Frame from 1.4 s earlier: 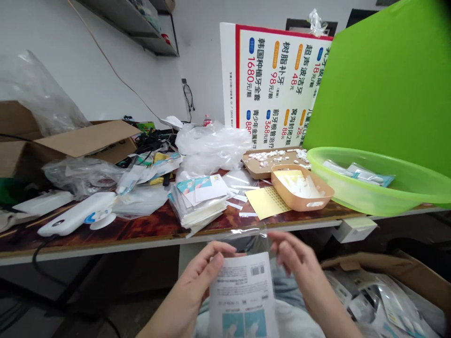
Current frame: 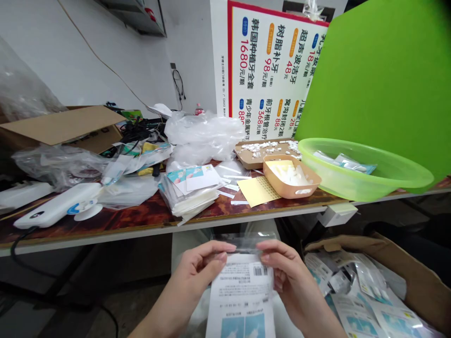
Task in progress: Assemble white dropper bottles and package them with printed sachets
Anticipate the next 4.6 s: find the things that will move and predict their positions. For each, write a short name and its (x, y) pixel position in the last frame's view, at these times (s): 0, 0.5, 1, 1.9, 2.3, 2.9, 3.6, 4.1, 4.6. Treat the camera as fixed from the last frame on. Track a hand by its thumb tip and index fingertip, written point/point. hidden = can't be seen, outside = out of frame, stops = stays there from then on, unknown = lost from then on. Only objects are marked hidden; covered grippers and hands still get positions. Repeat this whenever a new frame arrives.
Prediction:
printed sachet in clear bag: (241, 296) (239, 299) (237, 303) (238, 305) (237, 297) (252, 279) (243, 288) (259, 250) (251, 264)
left hand: (232, 254)/(235, 254) (223, 255)/(226, 256) (217, 258)/(212, 274) (229, 266)/(196, 276) (222, 267)/(188, 291) (234, 264)/(224, 255) (249, 242)/(244, 268) (236, 268)/(239, 251) (246, 253)/(231, 268)
right hand: (262, 260)/(260, 251) (265, 262)/(264, 263) (265, 266)/(269, 278) (262, 261)/(267, 277) (259, 253)/(268, 232) (263, 249)/(267, 269) (255, 260)/(262, 281) (283, 233)/(283, 246) (270, 240)/(274, 237)

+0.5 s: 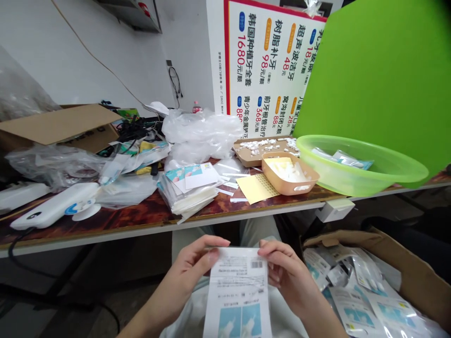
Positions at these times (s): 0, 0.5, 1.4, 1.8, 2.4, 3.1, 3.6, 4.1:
printed sachet in clear bag: (238, 293) (236, 297) (237, 299) (237, 291) (251, 273) (242, 283) (258, 246) (250, 259)
left hand: (223, 251)/(225, 252) (216, 254)/(212, 270) (229, 262)/(196, 273) (222, 262)/(188, 286) (233, 260)/(223, 251) (248, 238)/(243, 263) (235, 263)/(238, 247) (244, 249)/(231, 263)
right hand: (264, 257)/(263, 258) (264, 260)/(267, 272) (261, 256)/(266, 271) (257, 248)/(266, 227) (261, 244)/(266, 264) (253, 255)/(261, 275) (282, 228)/(281, 241) (269, 236)/(273, 232)

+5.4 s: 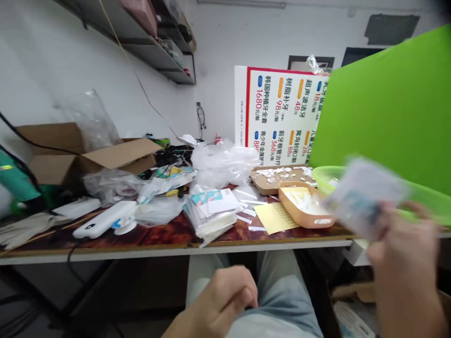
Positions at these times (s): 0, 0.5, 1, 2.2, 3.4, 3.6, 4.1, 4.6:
printed sachet in clear bag: hidden (157, 187) (190, 168) (280, 269) (272, 288) (288, 322) (281, 330) (272, 337)
left hand: (251, 288)/(253, 312) (175, 197)/(172, 189) (179, 169)/(172, 158) (275, 280)/(279, 275) (259, 248)/(261, 248) (272, 264)/(276, 271) (273, 280)/(268, 282) (252, 283)/(256, 285)

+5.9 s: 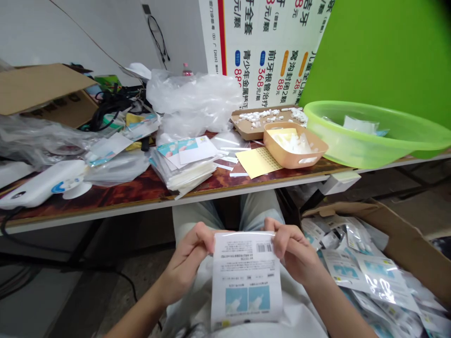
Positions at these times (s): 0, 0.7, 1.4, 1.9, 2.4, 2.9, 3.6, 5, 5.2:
printed sachet in clear bag: (246, 278) (233, 250) (241, 243) (241, 248) (242, 252) (239, 246) (247, 219) (238, 220) (238, 239)
left hand: (213, 240)/(208, 254) (217, 227)/(188, 236) (247, 223)/(241, 208) (263, 225)/(258, 228) (259, 231)/(253, 236) (257, 219)/(251, 231) (203, 217)/(216, 214) (228, 241)/(228, 254) (232, 251)/(231, 267)
right hand: (276, 240)/(283, 261) (263, 239)/(262, 251) (266, 229)/(263, 233) (268, 224)/(266, 233) (260, 229)/(258, 240) (262, 227)/(258, 236) (281, 204)/(277, 215) (228, 229)/(239, 237) (236, 236)/(245, 250)

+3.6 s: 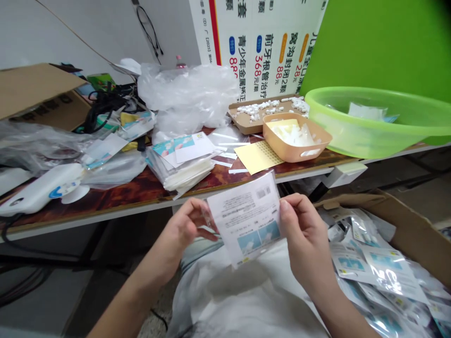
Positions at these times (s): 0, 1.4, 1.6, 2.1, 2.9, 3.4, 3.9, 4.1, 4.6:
printed sachet in clear bag: (247, 219) (237, 220) (238, 241) (242, 260) (242, 250) (238, 265) (229, 269) stops
left hand: (198, 220)/(214, 214) (227, 242)/(228, 256) (231, 253)/(231, 270) (223, 242)/(218, 259) (239, 249)/(245, 231) (239, 278)/(251, 245) (228, 282)/(243, 251) (228, 284)/(244, 258) (225, 286)/(242, 258)
right hand: (283, 202)/(279, 214) (226, 231)/(239, 238) (235, 238)/(245, 252) (246, 255)/(259, 216) (255, 244)/(252, 219) (263, 225)/(270, 240) (255, 217)/(259, 226) (253, 215)/(265, 231) (269, 227)/(258, 242)

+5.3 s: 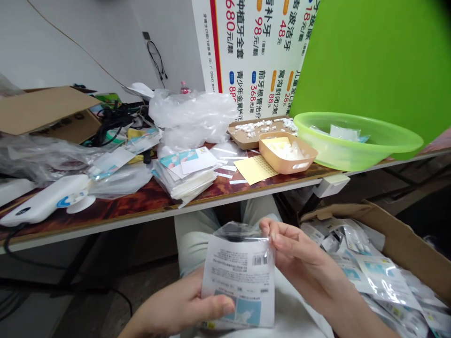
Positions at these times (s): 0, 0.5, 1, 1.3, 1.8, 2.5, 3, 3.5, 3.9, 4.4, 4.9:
printed sachet in clear bag: (240, 280) (247, 269) (241, 269) (243, 258) (240, 278) (240, 283) (239, 282) (231, 274) (234, 264) (232, 252) (235, 239)
left hand: (236, 301)/(253, 273) (245, 295)/(255, 258) (237, 232)/(235, 238) (234, 223)/(233, 224) (219, 235)/(221, 233) (202, 249)/(209, 265) (205, 242)/(200, 262) (211, 249)/(178, 274) (213, 247)/(183, 262) (213, 239)/(188, 257) (227, 252)/(197, 249)
right hand: (273, 242)/(280, 249) (272, 218)/(248, 230) (248, 237)/(242, 235) (248, 225)/(248, 221) (253, 234)/(251, 225) (267, 244)/(266, 258) (268, 241)/(268, 257) (267, 222)/(271, 212) (265, 246)/(266, 257) (265, 236)/(264, 243) (260, 225)/(265, 228)

